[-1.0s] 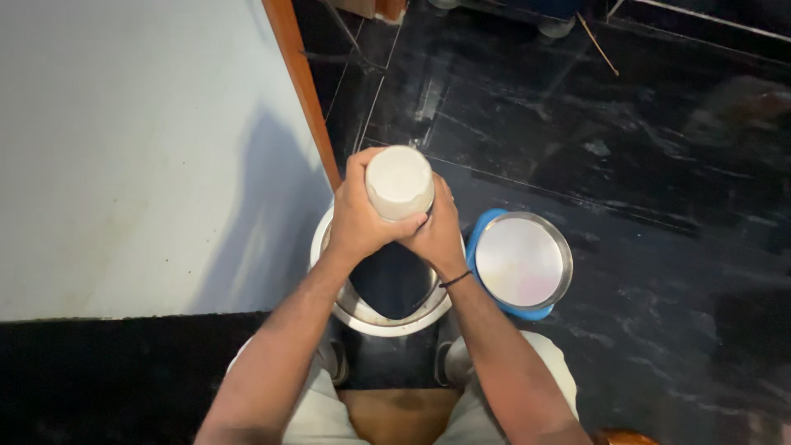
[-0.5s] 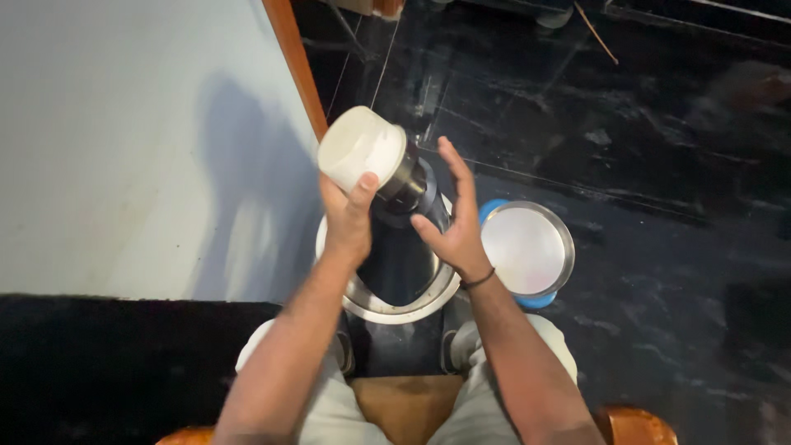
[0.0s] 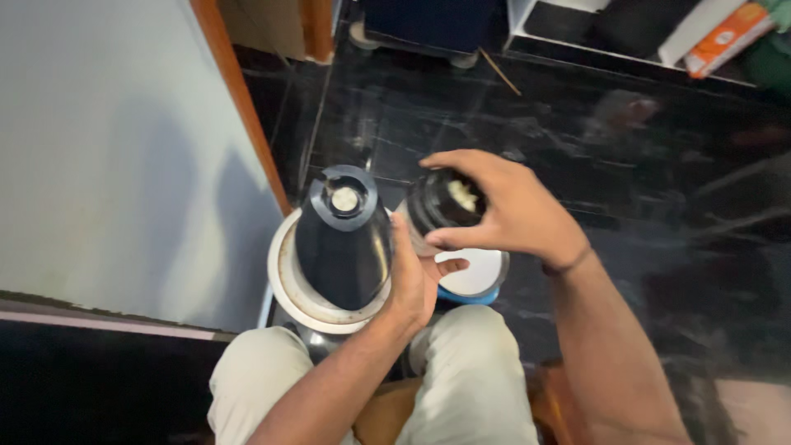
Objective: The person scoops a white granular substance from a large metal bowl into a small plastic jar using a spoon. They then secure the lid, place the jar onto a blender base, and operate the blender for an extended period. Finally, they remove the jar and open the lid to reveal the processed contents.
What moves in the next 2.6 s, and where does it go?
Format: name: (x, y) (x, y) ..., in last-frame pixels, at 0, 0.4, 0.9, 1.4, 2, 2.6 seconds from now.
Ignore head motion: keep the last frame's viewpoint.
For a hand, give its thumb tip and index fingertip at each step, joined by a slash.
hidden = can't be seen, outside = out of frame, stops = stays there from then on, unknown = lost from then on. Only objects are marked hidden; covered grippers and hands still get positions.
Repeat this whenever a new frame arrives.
small plastic blender jar with black blade lid: (440, 210) (433, 226) (437, 234) (425, 259) (432, 223) (428, 229)
left hand: (391, 211)/(442, 203) (387, 214)/(445, 216) (391, 215)/(448, 225) (402, 224)/(441, 239) (382, 216)/(438, 226) (391, 218)/(441, 226)
right hand: (439, 240)/(437, 161) (455, 256)/(467, 128) (441, 246)/(417, 117) (381, 242)/(382, 123) (408, 222)/(433, 184) (409, 243)/(409, 194)

